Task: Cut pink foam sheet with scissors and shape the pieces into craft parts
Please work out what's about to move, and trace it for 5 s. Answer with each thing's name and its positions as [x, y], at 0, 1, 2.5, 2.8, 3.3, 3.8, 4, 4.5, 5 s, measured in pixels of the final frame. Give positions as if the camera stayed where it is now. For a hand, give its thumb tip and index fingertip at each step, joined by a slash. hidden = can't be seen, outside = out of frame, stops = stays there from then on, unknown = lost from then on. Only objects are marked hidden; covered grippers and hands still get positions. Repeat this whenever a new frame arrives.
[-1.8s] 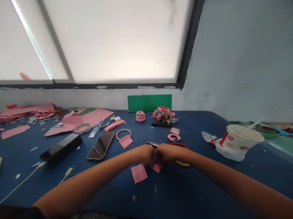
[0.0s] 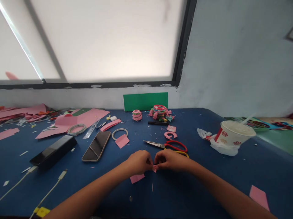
small folded pink piece: [155, 168] [159, 159] [160, 157] [160, 154] [160, 155] [154, 152] [154, 145] stops
pink square sheet: [137, 177] [137, 177] [137, 177] [137, 177] [137, 177] [137, 177] [136, 172] [152, 160] [157, 152]
left hand: [157, 170]/[152, 168] [161, 158]/[159, 159] [163, 159]/[163, 157] [161, 155]/[161, 156] [161, 155]/[162, 157] [150, 163]/[149, 156] [133, 181]/[137, 165] [152, 160]/[152, 155] [154, 154]/[153, 156]
right hand: [154, 170]/[156, 167] [159, 158]/[161, 155] [162, 159]/[158, 159] [163, 156]/[162, 159] [161, 156]/[161, 161] [156, 152]/[155, 156] [157, 147]/[153, 146] [153, 157]/[154, 160] [157, 150]/[156, 152]

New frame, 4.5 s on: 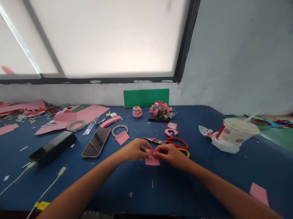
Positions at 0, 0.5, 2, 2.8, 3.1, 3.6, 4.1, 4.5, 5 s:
pink square sheet: [152, 158] [157, 149] [151, 162] [152, 162] [152, 162] [155, 165] [157, 165] [156, 166] [153, 142]
left hand: [152, 157]/[152, 152] [154, 151]/[153, 153] [150, 159]/[153, 162] [149, 167]/[152, 167] [149, 169]/[151, 168] [148, 170]/[152, 168] [151, 169]/[151, 169] [158, 169]/[153, 164] [160, 146]/[159, 138]
right hand: [153, 154]/[154, 157] [157, 147]/[156, 149] [160, 169]/[155, 171] [160, 169]/[154, 170] [159, 168]/[154, 170] [165, 172]/[157, 171] [175, 173]/[169, 174] [160, 165]/[160, 162] [157, 152]/[158, 158]

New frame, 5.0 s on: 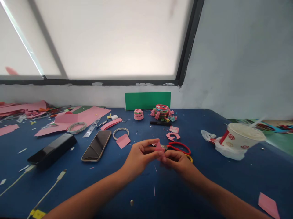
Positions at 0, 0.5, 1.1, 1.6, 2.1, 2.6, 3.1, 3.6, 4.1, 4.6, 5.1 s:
pink square sheet: [159, 149] [156, 158] [161, 152] [158, 151] [150, 150] [144, 140] [146, 139] [147, 139] [148, 139] [150, 141] [152, 141]
scissors with red and yellow handles: [168, 148] [168, 148] [168, 148] [167, 148] [175, 144] [165, 165] [165, 165] [165, 164] [165, 164] [167, 166] [167, 167]
left hand: [163, 152]/[162, 143] [157, 144]/[158, 147] [161, 151]/[155, 150] [156, 155]/[160, 158] [153, 158]/[153, 165] [147, 146]/[149, 149] [151, 145]/[151, 150] [150, 147]/[152, 149] [151, 147]/[152, 148] [153, 149]/[156, 150] [153, 151]/[155, 150]
right hand: [160, 158]/[161, 163] [157, 165]/[159, 170] [165, 155]/[167, 161] [174, 153]/[177, 152] [179, 155]/[168, 156] [182, 183]/[164, 181] [165, 159]/[158, 179] [173, 179]/[160, 178] [160, 166]/[162, 179] [164, 170]/[162, 179] [162, 161]/[161, 182]

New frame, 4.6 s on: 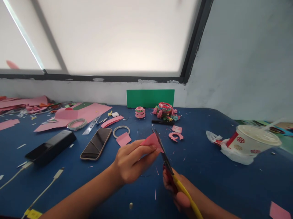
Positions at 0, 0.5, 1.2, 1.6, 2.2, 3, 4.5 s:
pink square sheet: [153, 143] [154, 143] [154, 142] [149, 140] [155, 141] [162, 158] [161, 170]
scissors with red and yellow handles: [169, 169] [169, 170] [169, 169] [173, 165] [171, 151] stops
left hand: [155, 152]/[159, 153] [156, 154]/[158, 152] [155, 153]/[157, 153] [156, 151]/[157, 151] [159, 149]/[155, 142] [164, 153]/[166, 148] [153, 164]/[159, 165]
right hand: [167, 174]/[164, 182] [165, 163]/[163, 185] [162, 162]/[166, 185] [172, 165]/[170, 182] [174, 158]/[173, 149] [166, 158]/[167, 164] [164, 165]/[160, 165]

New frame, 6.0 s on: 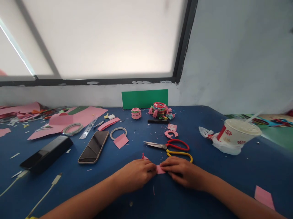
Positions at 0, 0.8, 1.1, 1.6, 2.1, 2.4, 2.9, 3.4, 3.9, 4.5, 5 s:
pink square sheet: [159, 169] [159, 162] [160, 163] [157, 153] [161, 158] [159, 162] [160, 161] [160, 166] [158, 176] [159, 167] [159, 167]
left hand: [153, 176]/[155, 176] [159, 164]/[159, 165] [164, 165]/[163, 166] [158, 152]/[161, 162] [162, 159]/[162, 158] [161, 159]/[160, 157] [160, 157]/[160, 160] [158, 161]/[156, 152] [154, 169]/[157, 164] [153, 162]/[153, 167] [156, 166]/[156, 169]
right hand: [171, 173]/[159, 172] [163, 164]/[163, 167] [163, 162]/[164, 169] [162, 162]/[163, 165] [162, 157]/[162, 159] [162, 162]/[162, 163] [161, 166]/[161, 163] [161, 167]/[165, 176] [160, 167]/[163, 172] [160, 160]/[162, 163] [161, 164]/[157, 165]

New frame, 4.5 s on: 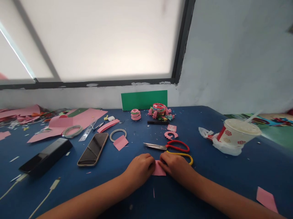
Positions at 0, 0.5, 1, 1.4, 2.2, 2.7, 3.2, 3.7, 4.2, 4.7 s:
left hand: [153, 164]/[153, 168] [155, 168]/[156, 171] [157, 170]/[157, 175] [156, 172]/[156, 175] [156, 170]/[157, 172] [158, 190]/[159, 172] [156, 172]/[155, 173] [156, 168]/[155, 170] [154, 175]/[154, 175] [154, 179]/[153, 176]
right hand: [160, 161]/[162, 165] [161, 166]/[157, 167] [161, 168]/[156, 167] [161, 169]/[156, 168] [162, 170]/[156, 170] [171, 176]/[168, 181] [163, 172]/[163, 175] [161, 167]/[163, 171] [161, 167]/[162, 168] [160, 168]/[162, 168]

